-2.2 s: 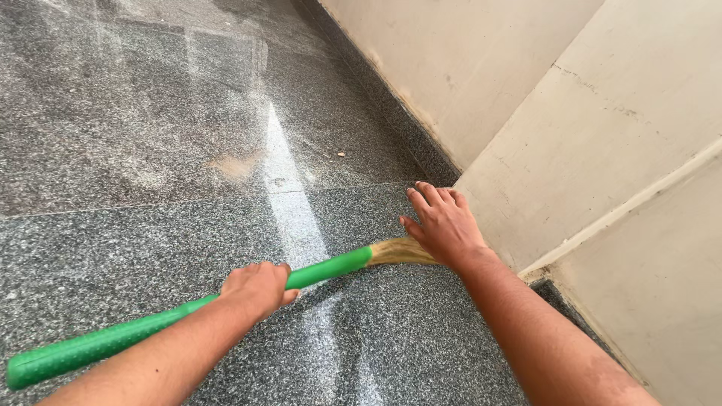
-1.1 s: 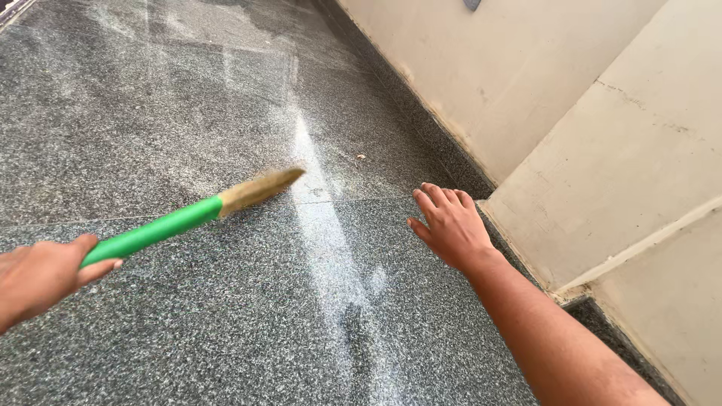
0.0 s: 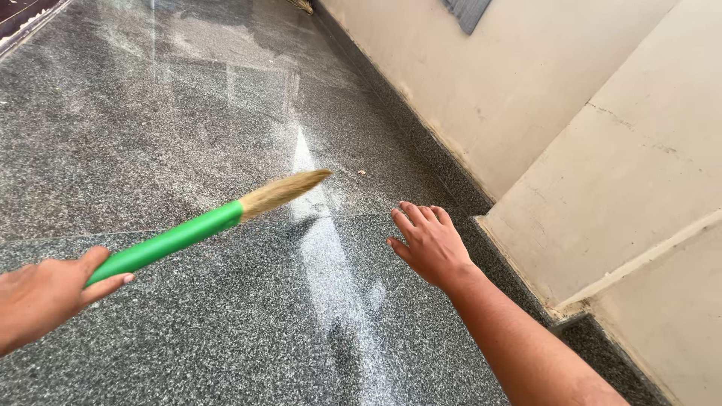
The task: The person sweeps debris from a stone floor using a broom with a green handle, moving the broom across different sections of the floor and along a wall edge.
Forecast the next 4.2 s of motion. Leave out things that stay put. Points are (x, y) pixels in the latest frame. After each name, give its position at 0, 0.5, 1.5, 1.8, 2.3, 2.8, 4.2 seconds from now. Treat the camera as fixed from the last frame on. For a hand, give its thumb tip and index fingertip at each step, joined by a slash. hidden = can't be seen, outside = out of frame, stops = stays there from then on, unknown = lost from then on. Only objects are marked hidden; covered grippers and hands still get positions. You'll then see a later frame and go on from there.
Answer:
grass broom with green handle: (175, 239) (186, 320) (282, 191) (244, 199) (248, 242) (175, 302) (66, 314)
left hand: (123, 281)/(97, 279) (118, 349)/(109, 341) (289, 271)/(283, 268) (252, 298)/(236, 304) (90, 242)/(77, 197) outside outside
right hand: (388, 241)/(396, 211) (382, 241)/(389, 210) (256, 233)/(276, 235) (290, 266)/(307, 249) (286, 288)/(301, 262) (249, 351)/(254, 331) (118, 334)/(101, 299)

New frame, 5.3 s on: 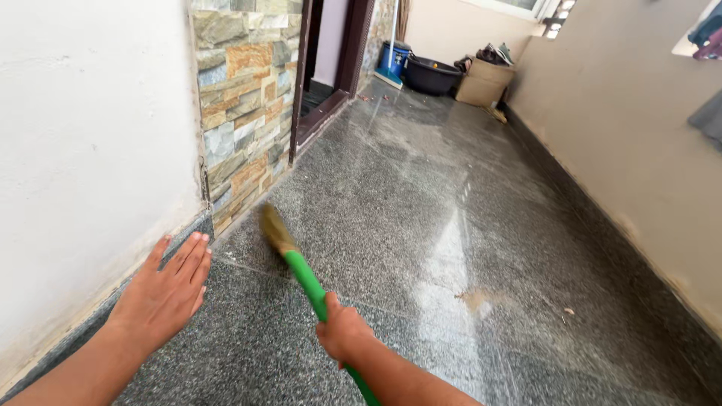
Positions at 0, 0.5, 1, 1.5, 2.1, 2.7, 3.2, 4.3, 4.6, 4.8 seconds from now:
grass broom with green handle: (311, 288) (303, 263) (365, 250) (371, 277) (461, 291) (445, 345) (535, 322) (487, 336) (442, 344) (480, 331)
left hand: (203, 290)/(211, 247) (235, 274)/(238, 227) (297, 262)/(296, 215) (326, 250)/(328, 211) (317, 261)/(321, 225) (349, 264)/(352, 228) (362, 272)/(363, 233) (400, 281)/(405, 242) (395, 283)/(400, 244) (392, 284)/(396, 245)
right hand: (321, 328)/(331, 310) (311, 300)/(321, 273) (359, 264)/(366, 257) (402, 330)/(402, 300) (474, 327)/(478, 309) (505, 400)/(512, 384) (576, 379)/(594, 389) (524, 399)/outside (483, 401)/outside (504, 380)/(517, 393)

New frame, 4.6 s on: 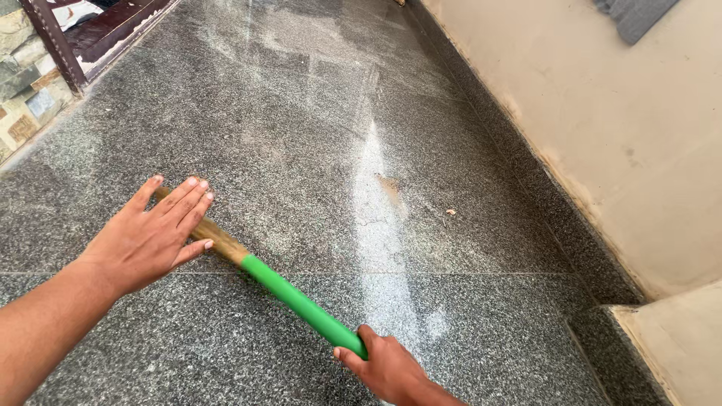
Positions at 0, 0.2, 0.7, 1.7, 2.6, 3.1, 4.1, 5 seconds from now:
grass broom with green handle: (296, 300) (347, 271) (294, 256) (342, 252) (193, 244) (155, 236) (68, 220) (56, 214)
left hand: (207, 248)/(213, 192) (204, 250)/(208, 194) (179, 237)/(181, 181) (134, 224)/(133, 162) (47, 260)/(37, 192) (22, 262)/(15, 197) outside outside
right hand: (339, 353)/(358, 358) (369, 319)/(387, 325) (325, 320)/(341, 319) (347, 311)/(359, 295) (179, 309)/(207, 289) (140, 315)/(168, 293) (51, 263)/(74, 259) (44, 272)/(68, 266)

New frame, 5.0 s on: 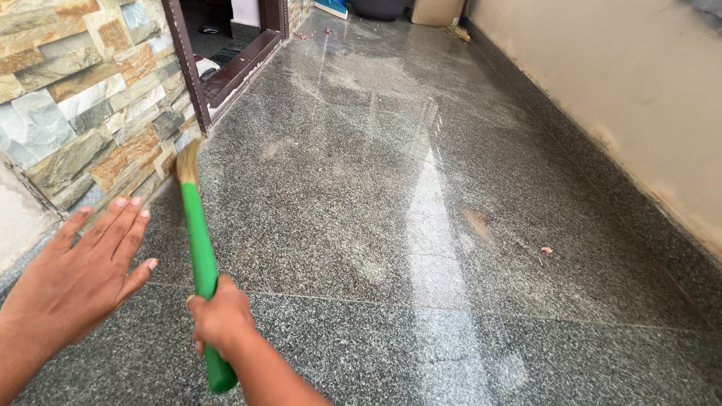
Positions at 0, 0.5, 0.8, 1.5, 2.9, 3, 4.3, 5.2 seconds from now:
grass broom with green handle: (201, 248) (211, 265) (233, 249) (286, 232) (265, 258) (234, 263) (369, 301) (452, 355)
left hand: (147, 269)/(144, 211) (150, 269)/(147, 212) (154, 279)/(151, 222) (142, 285)/(141, 229) (168, 268)/(164, 211) (175, 276)/(174, 216) (316, 285)/(321, 230) (347, 274)/(357, 212)
right hand: (191, 300)/(206, 295) (199, 334)/(221, 316) (209, 295)/(224, 292) (263, 261)/(272, 263) (276, 322)/(290, 293) (254, 326)/(271, 286) (383, 399)/(399, 362) outside

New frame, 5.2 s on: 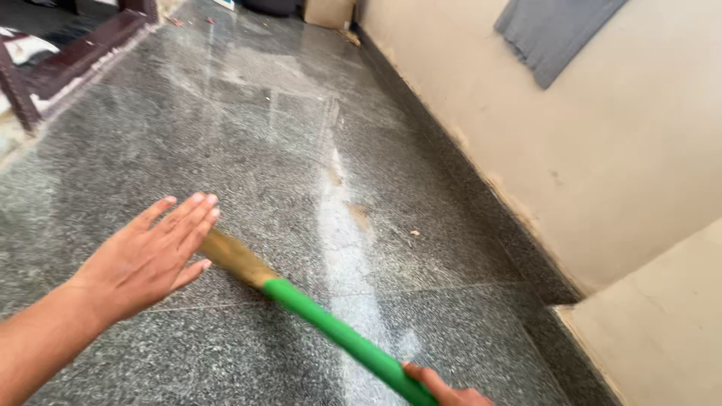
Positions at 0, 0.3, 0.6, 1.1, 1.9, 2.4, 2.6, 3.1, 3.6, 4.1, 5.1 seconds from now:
grass broom with green handle: (333, 329) (387, 272) (376, 217) (287, 138) (322, 110) (293, 134) (309, 158) (379, 206) (405, 272) (364, 219) (325, 269)
left hand: (206, 264)/(215, 205) (241, 281)/(256, 218) (330, 217)/(301, 242) (295, 176)/(268, 165) (295, 125)/(289, 113) (262, 144)/(264, 131) (277, 165)/(279, 154) (359, 215)/(361, 203) (389, 279)/(389, 265) (344, 227)/(341, 218) (283, 267)/(276, 265)
right hand: (418, 403)/(408, 364) (411, 332)/(415, 301) (371, 279)/(385, 265) (446, 250)/(467, 201) (443, 126)/(454, 84) (449, 79)/(467, 37) (430, 84)/(460, 56) (417, 111)/(443, 90) (434, 137)/(459, 127) (433, 172)/(461, 145) (457, 173)/(486, 157)

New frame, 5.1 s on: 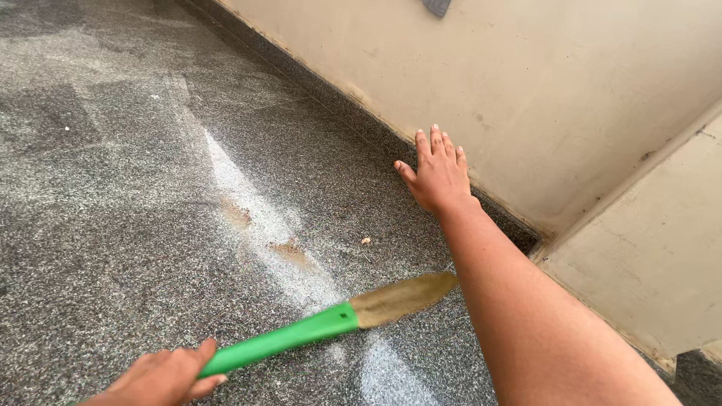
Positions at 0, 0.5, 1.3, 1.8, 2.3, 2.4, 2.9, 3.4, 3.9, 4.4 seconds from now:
grass broom with green handle: (276, 341) (202, 281) (199, 366) (154, 254) (273, 299) (295, 304) (246, 253) (223, 230) (352, 309) (289, 237)
left hand: (220, 379)/(207, 376) (143, 348)/(122, 355) outside/(95, 398) (107, 316)/(79, 319) (231, 341)/(212, 334) (255, 346)/(241, 333) (222, 289)/(204, 281) (192, 277)/(166, 272) (326, 331)/(316, 312) (278, 264)/(260, 259)
right hand: (397, 164)/(422, 130) (397, 168)/(426, 136) (396, 172)/(425, 144) (395, 171)/(422, 144) (396, 174)/(422, 143) (397, 173)/(424, 139) (407, 172)/(431, 132) (434, 176)/(459, 139) (428, 177)/(456, 148) (434, 182)/(461, 150)

